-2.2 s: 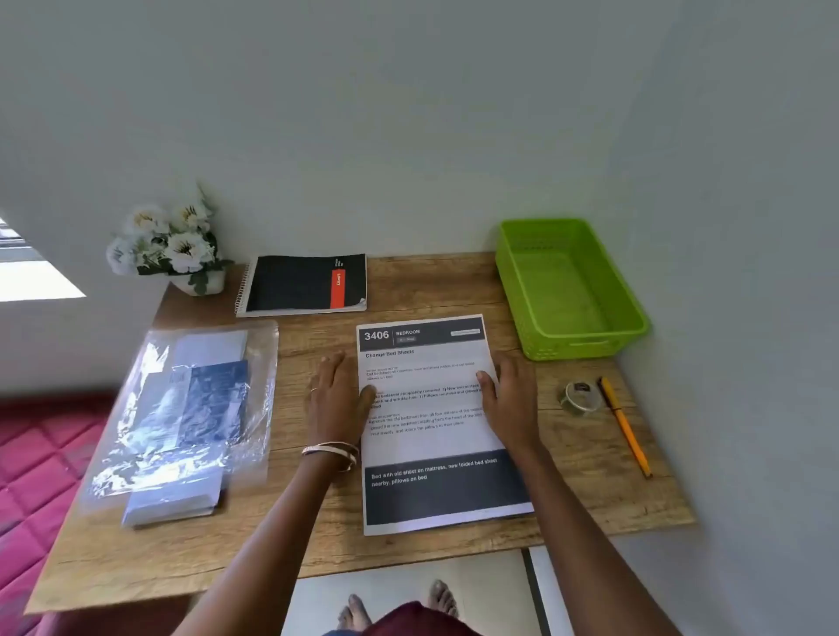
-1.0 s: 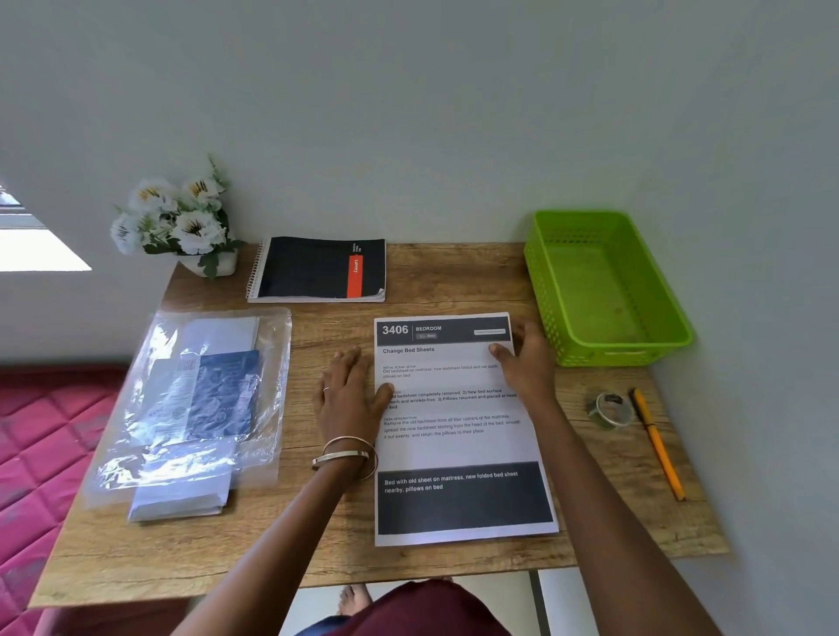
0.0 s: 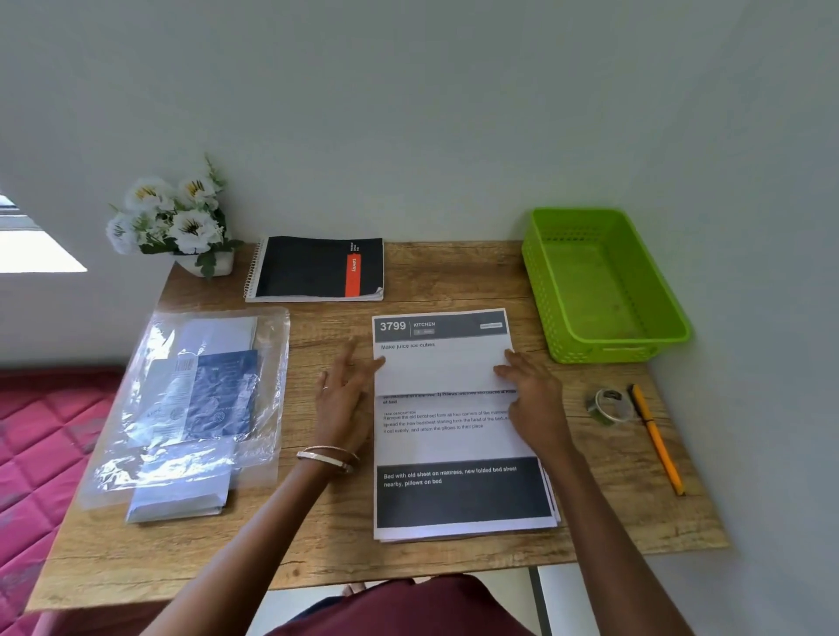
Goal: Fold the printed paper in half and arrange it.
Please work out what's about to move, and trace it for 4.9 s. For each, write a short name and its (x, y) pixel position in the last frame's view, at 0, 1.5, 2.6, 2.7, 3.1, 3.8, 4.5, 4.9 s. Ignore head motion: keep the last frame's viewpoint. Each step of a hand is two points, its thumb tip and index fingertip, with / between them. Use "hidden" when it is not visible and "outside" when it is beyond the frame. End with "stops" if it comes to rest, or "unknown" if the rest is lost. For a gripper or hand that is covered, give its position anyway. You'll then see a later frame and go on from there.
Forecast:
printed paper sheet headed 3406: (454, 426) (454, 430) (450, 432) (448, 430) (445, 412) (444, 401) (441, 401) (439, 383)
left hand: (369, 386)/(380, 354) (396, 395)/(385, 343) (381, 390)/(390, 379) (380, 389)/(390, 379) (370, 374)/(392, 383) (403, 440)/(391, 378) (385, 407)/(388, 381) (366, 375)/(381, 381)
right hand: (527, 403)/(497, 367) (480, 388)/(488, 348) (457, 495)/(453, 425) (457, 535)/(446, 447) (478, 437)/(473, 428) (459, 441)/(498, 385) (475, 459)/(474, 435) (504, 410)/(502, 398)

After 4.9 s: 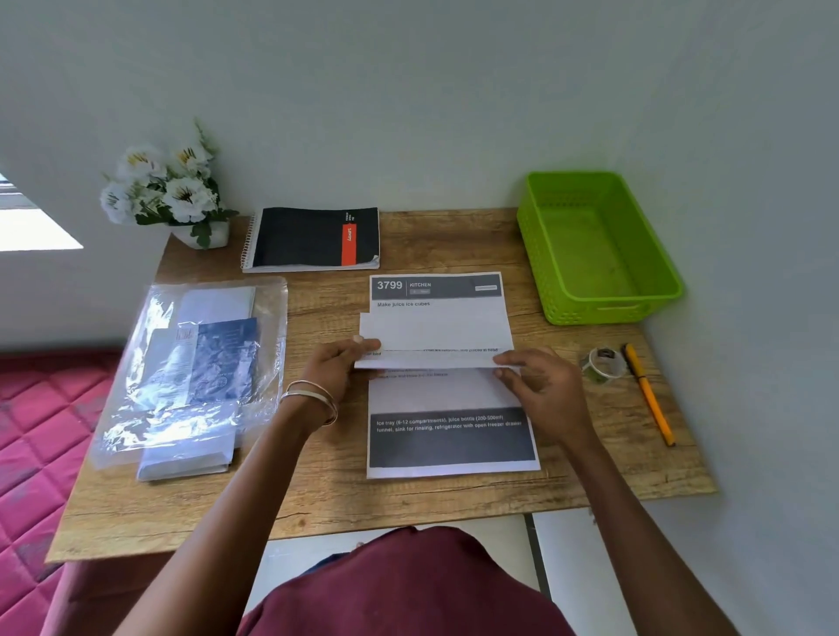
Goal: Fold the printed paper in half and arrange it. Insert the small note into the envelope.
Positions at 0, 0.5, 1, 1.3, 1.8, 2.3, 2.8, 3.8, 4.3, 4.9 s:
printed paper sheet headed 3406: (435, 341) (433, 340) (421, 345) (432, 339) (436, 353) (428, 362) (434, 364) (418, 373) stops
left hand: (364, 339)/(379, 345) (373, 349)/(353, 333) (375, 352)/(380, 341) (367, 333)/(378, 337) (368, 347)/(366, 354) (395, 374)/(385, 346) (394, 378)/(386, 344) (187, 467)/(197, 453) (144, 489)/(156, 480) (110, 439)/(117, 439)
right hand: (499, 367)/(497, 357) (486, 342)/(504, 308) (430, 366)/(435, 333) (493, 355)/(486, 335) (497, 327)/(507, 343) (455, 361)/(465, 334) (476, 371)/(483, 333) (310, 444)/(312, 435) (225, 479)/(222, 460) (208, 449)/(208, 429)

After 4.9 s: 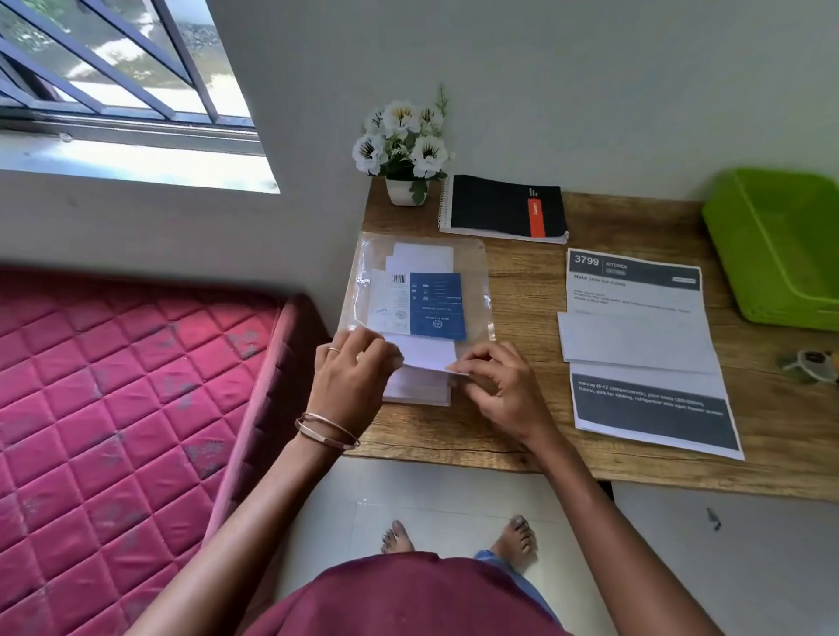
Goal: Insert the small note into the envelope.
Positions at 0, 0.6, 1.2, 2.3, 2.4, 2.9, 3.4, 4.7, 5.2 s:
long white envelope: (423, 319) (449, 334) (561, 294) (559, 329) (565, 330) (568, 335) (592, 330) (519, 320) (523, 305)
left hand: (399, 353)/(395, 355) (399, 391)/(390, 353) (445, 302)/(440, 284) (565, 282)/(578, 281) (559, 280)/(573, 280) (568, 284)/(586, 291) (652, 349)/(638, 262) (583, 350)/(571, 273) (593, 335)/(578, 259)
right hand: (457, 379)/(451, 362) (498, 328)/(496, 330) (633, 279)/(647, 260) (694, 314)/(685, 308) (693, 317)/(687, 308) (682, 328)/(680, 309) (668, 322)/(671, 299) (651, 349)/(698, 333) (703, 323)/(712, 326)

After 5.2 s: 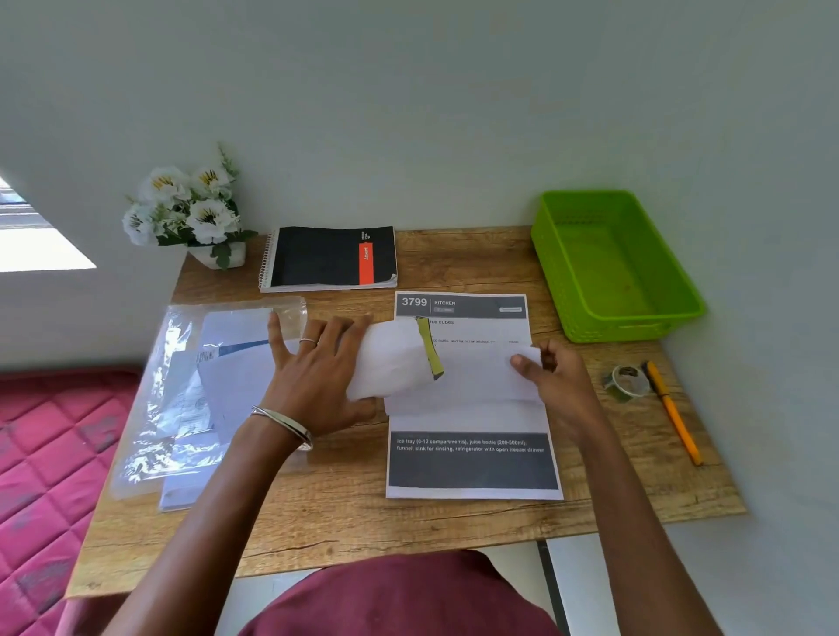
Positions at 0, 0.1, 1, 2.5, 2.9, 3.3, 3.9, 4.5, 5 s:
printed paper sheet headed 3406: (469, 375) (483, 364) (507, 354) hidden hidden hidden hidden hidden hidden
long white envelope: (319, 372) (319, 371) (319, 382) (368, 405) (364, 406) (363, 411) (427, 388) (426, 358) (468, 391)
left hand: (381, 398)/(365, 315) (379, 397)/(363, 312) (383, 403)/(362, 314) (432, 437)/(421, 336) (437, 437)/(417, 328) (435, 444)/(422, 337) (363, 371)/(361, 366) (387, 380)/(391, 385) (365, 343)/(352, 333)
right hand: (510, 359)/(522, 359) (535, 346)/(544, 340) (574, 361)/(576, 340) (465, 373)/(447, 378) (514, 360)/(502, 353) (471, 390)/(488, 362) (526, 381)/(533, 371) (452, 418)/(452, 394) (542, 416)/(520, 387)

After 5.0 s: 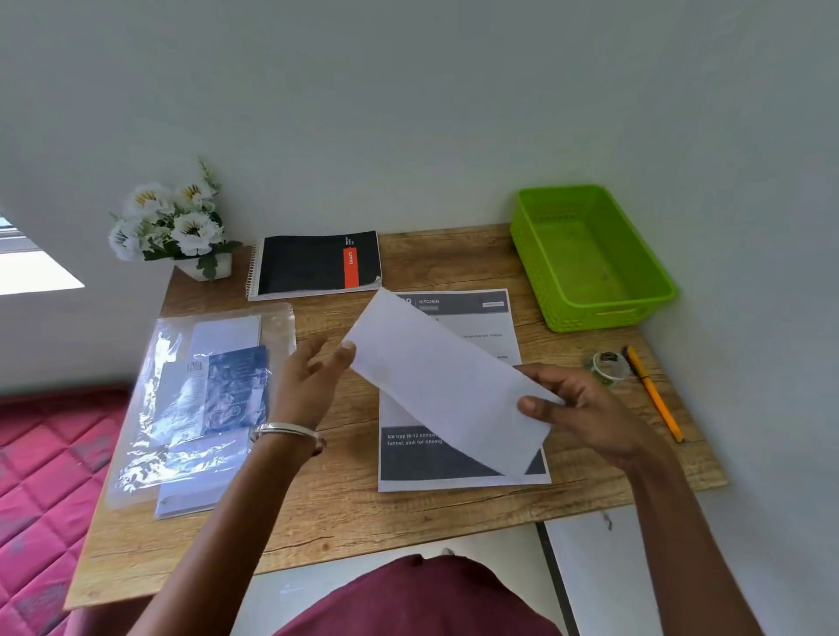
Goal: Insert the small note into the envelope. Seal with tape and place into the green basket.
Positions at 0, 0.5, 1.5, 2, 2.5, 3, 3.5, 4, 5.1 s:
small roll of sticker tape: hidden hidden (606, 363) (579, 364) (508, 368) (507, 380) (588, 379) (609, 380) (609, 380)
small green square sticker: hidden hidden hidden hidden hidden (501, 376) (481, 364) (488, 360) (519, 356)
left hand: (349, 340)/(337, 333) (359, 361)/(353, 370) (401, 419)/(413, 386) (466, 395)/(475, 383) (496, 372)/(503, 361) (489, 365)/(493, 367) (462, 357)/(475, 359) (469, 356)/(481, 358) (499, 357)/(497, 352)
right hand: (521, 400)/(500, 374) (540, 374)/(553, 347) (596, 379)/(605, 363) (574, 380)/(587, 374) (507, 381)/(510, 381) (509, 388)/(509, 387) (589, 382)/(587, 379) (560, 373)/(564, 373) (525, 355)/(550, 352)

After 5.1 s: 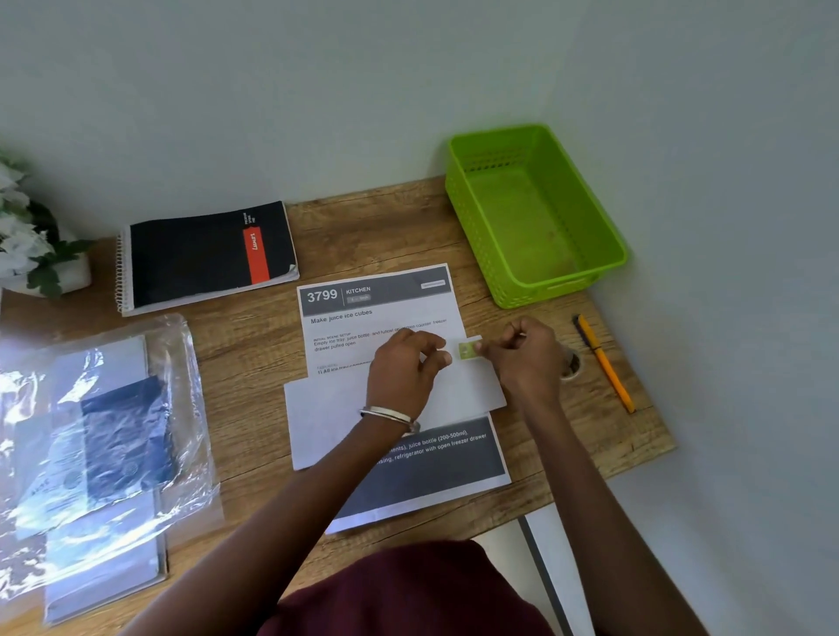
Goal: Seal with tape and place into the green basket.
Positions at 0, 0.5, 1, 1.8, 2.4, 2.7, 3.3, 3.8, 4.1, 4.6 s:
long white envelope: (396, 401) (396, 401) (396, 401) (396, 401) (396, 401) (396, 401) (399, 394) (395, 398) (396, 385) (431, 363)
small green square sticker: (468, 349) (467, 351) (465, 352) (465, 352) (465, 353) (463, 352) (466, 353) (467, 355) (486, 343) (536, 338)
left hand: (446, 353)/(443, 346) (460, 353)/(457, 349) (458, 357)/(454, 351) (453, 360)/(451, 350) (453, 356)/(449, 349) (455, 357)/(450, 349) (353, 390)/(322, 358) (297, 393)/(274, 381) (284, 366)/(282, 362) (307, 310)/(305, 303)
right hand: (475, 345)/(501, 345) (471, 340)/(490, 336) (467, 341)/(496, 331) (469, 353)/(494, 335) (457, 352)/(494, 331) (465, 346)/(495, 330) (470, 389)/(502, 380) (470, 393)/(493, 385) (484, 378)/(501, 364) (524, 346)/(530, 333)

